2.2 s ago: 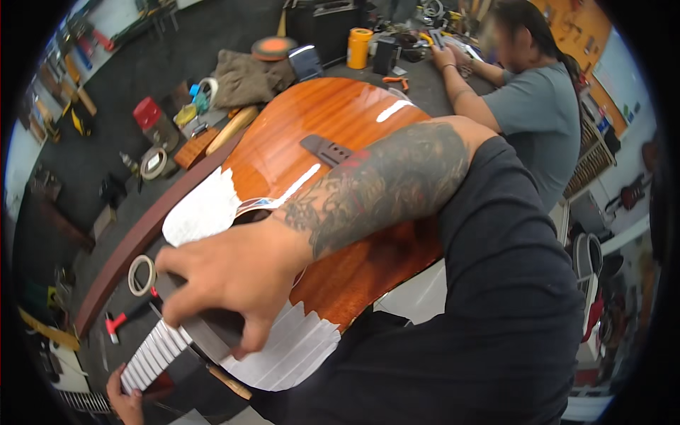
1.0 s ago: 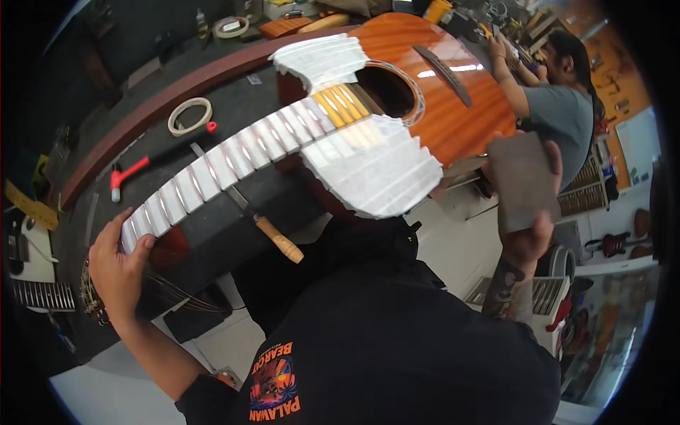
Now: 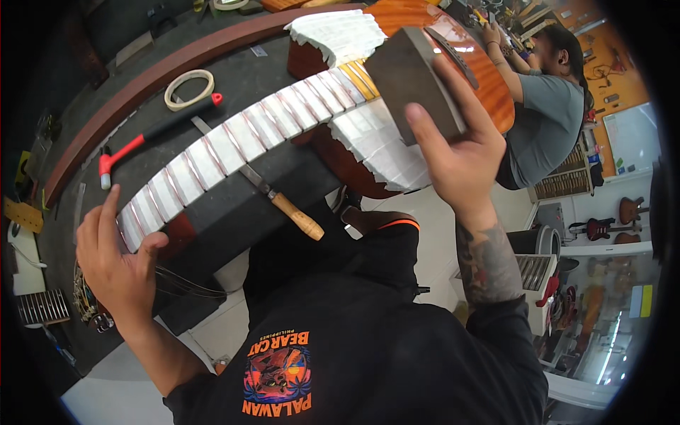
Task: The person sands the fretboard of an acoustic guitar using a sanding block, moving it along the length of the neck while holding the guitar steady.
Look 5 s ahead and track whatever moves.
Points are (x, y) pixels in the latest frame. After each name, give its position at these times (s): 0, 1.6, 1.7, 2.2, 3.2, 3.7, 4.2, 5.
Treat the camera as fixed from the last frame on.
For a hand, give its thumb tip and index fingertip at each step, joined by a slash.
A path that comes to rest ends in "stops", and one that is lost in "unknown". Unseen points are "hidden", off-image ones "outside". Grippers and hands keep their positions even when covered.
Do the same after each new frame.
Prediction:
dark gray sanding block: (414, 85) (376, 78) (382, 92) (380, 83) (387, 86) (403, 107) (387, 85) (391, 96)
left hand: (166, 230)/(115, 192) (140, 271)/(99, 254) (140, 272)/(98, 254) (140, 266)/(100, 251) (139, 272)/(102, 255) (142, 264)/(100, 249) stops
right hand: (413, 113)/(433, 66) (375, 87)/(375, 41) (384, 99)/(385, 52) (382, 89)/(379, 44) (393, 99)/(397, 53) (402, 117)/(412, 69) (376, 101)/(382, 54) (386, 105)/(393, 58)

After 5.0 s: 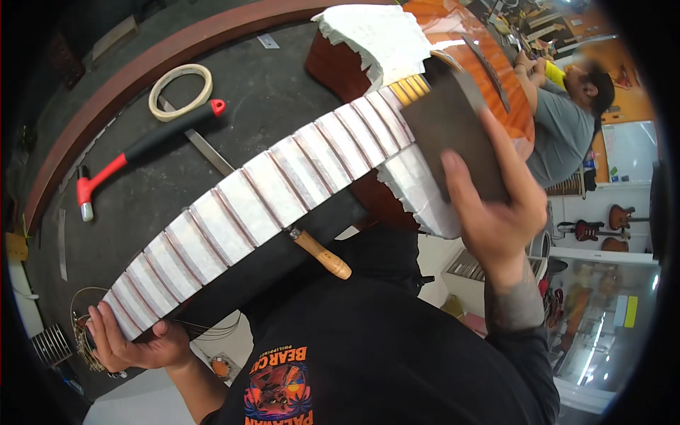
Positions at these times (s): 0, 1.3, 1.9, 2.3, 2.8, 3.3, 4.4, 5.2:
dark gray sanding block: (455, 138) (421, 82) (496, 142) (473, 143) (439, 156) (446, 156) (413, 93) (548, 176)
left hand: (154, 325)/(98, 305) (152, 325)/(96, 305) (147, 321)/(91, 303) (149, 322)/(92, 303) (154, 329)/(98, 306) (153, 330)/(101, 308) (146, 320)/(97, 310) (121, 283)/(84, 275)
right hand: (442, 145)/(466, 93) (423, 114)/(443, 58) (533, 161)/(522, 120) (467, 187)/(511, 125) (440, 186)/(469, 127) (446, 168)/(472, 105) (410, 152)/(428, 74) (510, 211)/(565, 174)

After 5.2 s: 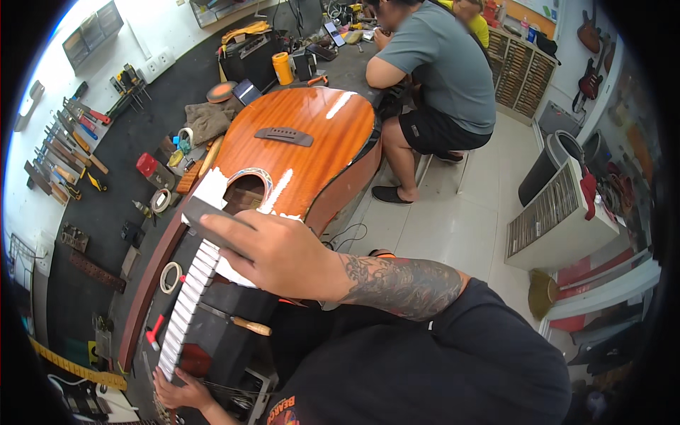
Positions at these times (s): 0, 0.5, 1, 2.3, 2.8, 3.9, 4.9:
dark gray sanding block: (218, 226) (331, 216) (268, 231) (198, 232) (211, 243) (221, 240) (219, 247)
left hand: (174, 368)/(155, 368) (199, 346)/(173, 346) (202, 319)/(202, 306) unknown
right hand: (236, 254)/(214, 218) (332, 229)/(328, 186) (287, 259)/(279, 204) (222, 248)/(190, 228) (231, 254)/(196, 235) (238, 256)/(213, 219) (236, 264)/(207, 237)

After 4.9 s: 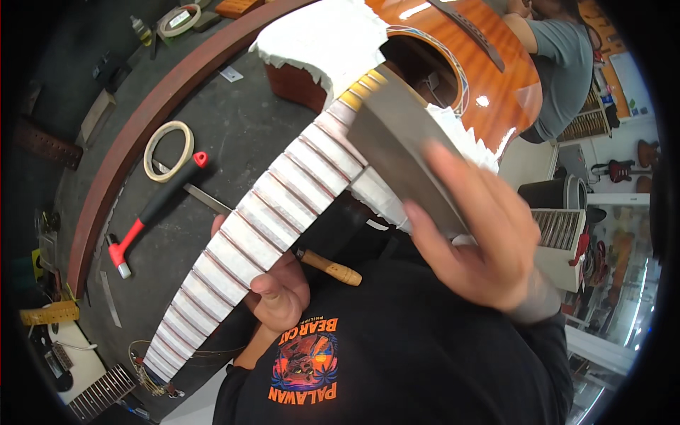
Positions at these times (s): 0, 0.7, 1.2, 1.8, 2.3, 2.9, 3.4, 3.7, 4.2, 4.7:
dark gray sanding block: (409, 154) (349, 101) (408, 142) (431, 129) (337, 78) (403, 141) (463, 128) (417, 146) (422, 156) (447, 186)
left hand: (254, 287)/(217, 214) (250, 286)/(215, 212) (255, 287)/(218, 211) (246, 286)/(215, 215) (250, 283)/(218, 207) (270, 281)/(240, 197) (270, 282)/(237, 199) (267, 281)/(237, 199) (276, 284)/(240, 199) (266, 283)/(237, 196)
right hand: (412, 194)/(417, 129) (386, 164)/(381, 91) (418, 190)/(436, 121) (440, 188)/(484, 109) (377, 140)/(362, 74) (414, 163)/(409, 107) (447, 180)/(482, 119) (427, 182)/(434, 137) (433, 183)/(426, 149) (457, 225)/(454, 206)

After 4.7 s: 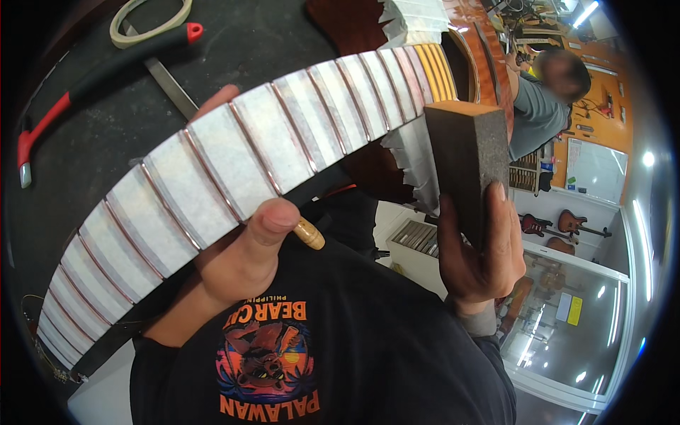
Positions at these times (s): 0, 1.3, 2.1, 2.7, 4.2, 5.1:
dark gray sanding block: (470, 165) (460, 122) (436, 28) (458, 106) (445, 93) (445, 96)
left hand: (278, 214)/(226, 91) (277, 220)/(221, 104) (243, 216)/(193, 101) (234, 224)/(184, 109) unknown
right hand: (453, 205)/(493, 181) (446, 149)/(502, 101) (430, 80)/(470, 22) (444, 146)/(488, 91) (439, 141)/(486, 81) (431, 137)/(487, 77)

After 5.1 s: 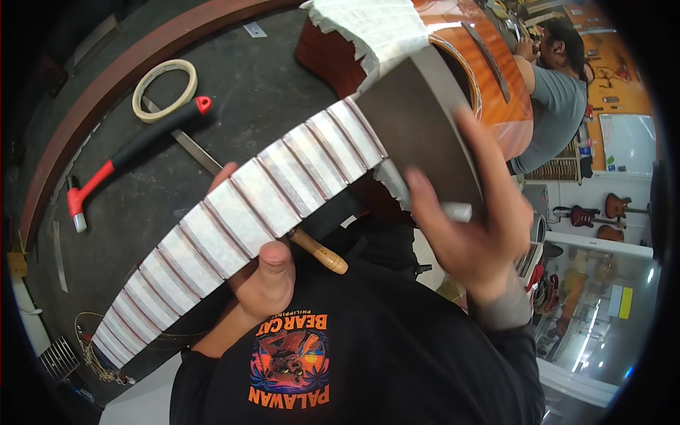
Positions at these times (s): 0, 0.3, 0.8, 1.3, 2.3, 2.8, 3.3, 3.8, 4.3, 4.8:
dark gray sanding block: (420, 125) (414, 123) (418, 128) (441, 164) (408, 103) (407, 102) (440, 171) (404, 107) (380, 78) (402, 99)
right hand: (418, 166)/(454, 96) (416, 178)/(444, 110) (410, 171)/(444, 101) (427, 182)/(454, 133) (419, 147)/(425, 94) (414, 148)/(422, 94) (428, 175)/(444, 135) (409, 134)/(416, 79) (396, 116)/(398, 52) (404, 132)/(414, 75)

